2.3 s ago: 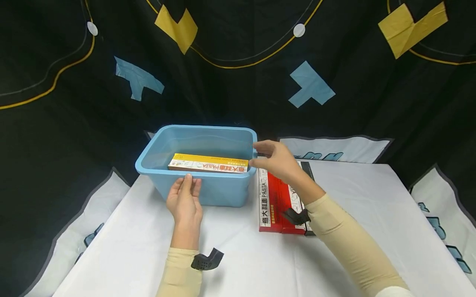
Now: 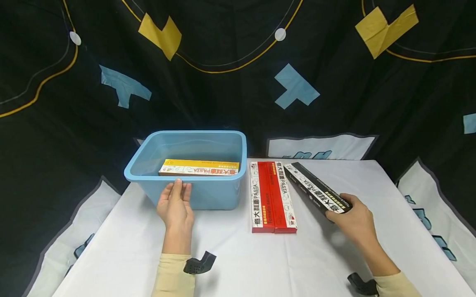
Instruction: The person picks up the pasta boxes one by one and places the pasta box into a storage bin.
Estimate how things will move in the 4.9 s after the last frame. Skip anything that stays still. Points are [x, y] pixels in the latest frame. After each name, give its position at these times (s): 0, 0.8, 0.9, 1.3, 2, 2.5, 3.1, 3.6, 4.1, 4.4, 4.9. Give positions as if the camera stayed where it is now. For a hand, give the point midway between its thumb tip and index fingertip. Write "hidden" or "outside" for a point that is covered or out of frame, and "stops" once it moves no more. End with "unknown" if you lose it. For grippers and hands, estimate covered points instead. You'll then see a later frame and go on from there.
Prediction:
black and white pasta box: [316, 189] [336, 193] [342, 193] [347, 186] [326, 155] [292, 141] [251, 139] [221, 153] [201, 155] [197, 156] [193, 156]
right hand: [327, 202] [359, 194] [366, 193] [379, 184] [364, 151] [331, 133] [285, 128] [244, 135] [222, 140] [219, 143] [218, 145]

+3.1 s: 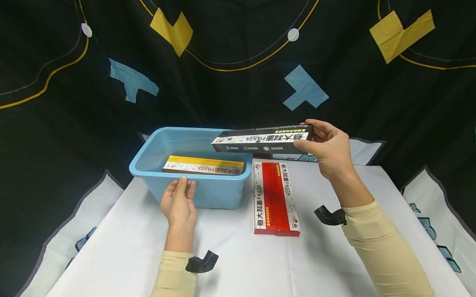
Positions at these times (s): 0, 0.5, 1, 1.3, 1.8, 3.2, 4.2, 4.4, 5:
black and white pasta box: [263, 139] [229, 152] [208, 154] [204, 155] [199, 154] [203, 163] stops
right hand: [294, 129] [251, 135] [229, 140] [226, 142] [224, 144] [270, 149] [281, 206] [282, 208] [280, 219]

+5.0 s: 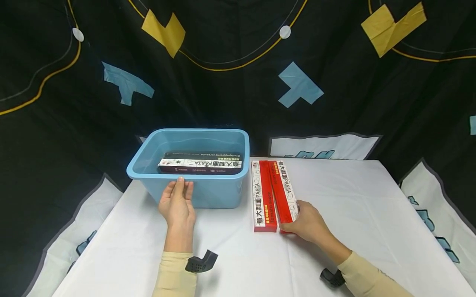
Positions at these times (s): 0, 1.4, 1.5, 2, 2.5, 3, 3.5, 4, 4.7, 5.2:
red and white pasta box: [284, 196] [306, 185] [307, 186] [320, 191] [326, 175] [310, 153] [266, 150] [230, 161] [203, 165] [195, 168]
right hand: [278, 216] [321, 193] [325, 191] [347, 189] [361, 174] [347, 151] [300, 141] [254, 146] [222, 155] [216, 161]

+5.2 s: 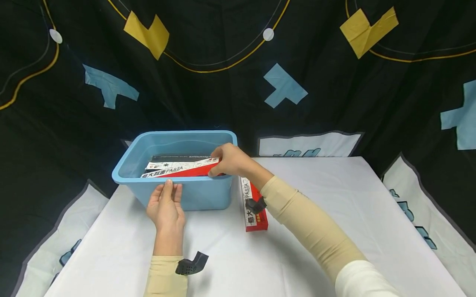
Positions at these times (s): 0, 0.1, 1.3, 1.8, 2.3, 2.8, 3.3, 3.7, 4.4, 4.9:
red and white pasta box: [252, 196] [252, 196] [252, 196] [251, 195] [251, 193] [257, 193] [271, 193] [279, 191] [299, 187] [299, 167]
right hand: [205, 162] [204, 163] [248, 199] [247, 217] [247, 218] [265, 215] [286, 204] [302, 195] [327, 189] [332, 167]

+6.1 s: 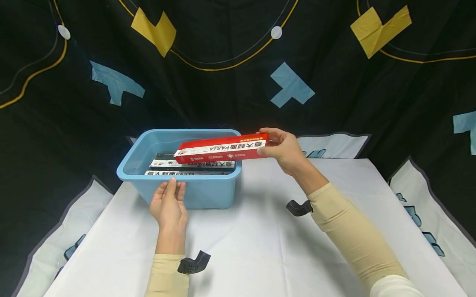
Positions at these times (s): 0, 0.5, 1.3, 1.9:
red and white pasta box: [222, 148] [202, 154] [188, 151] [187, 151]
right hand: [252, 138] [229, 142] [215, 142] [215, 142]

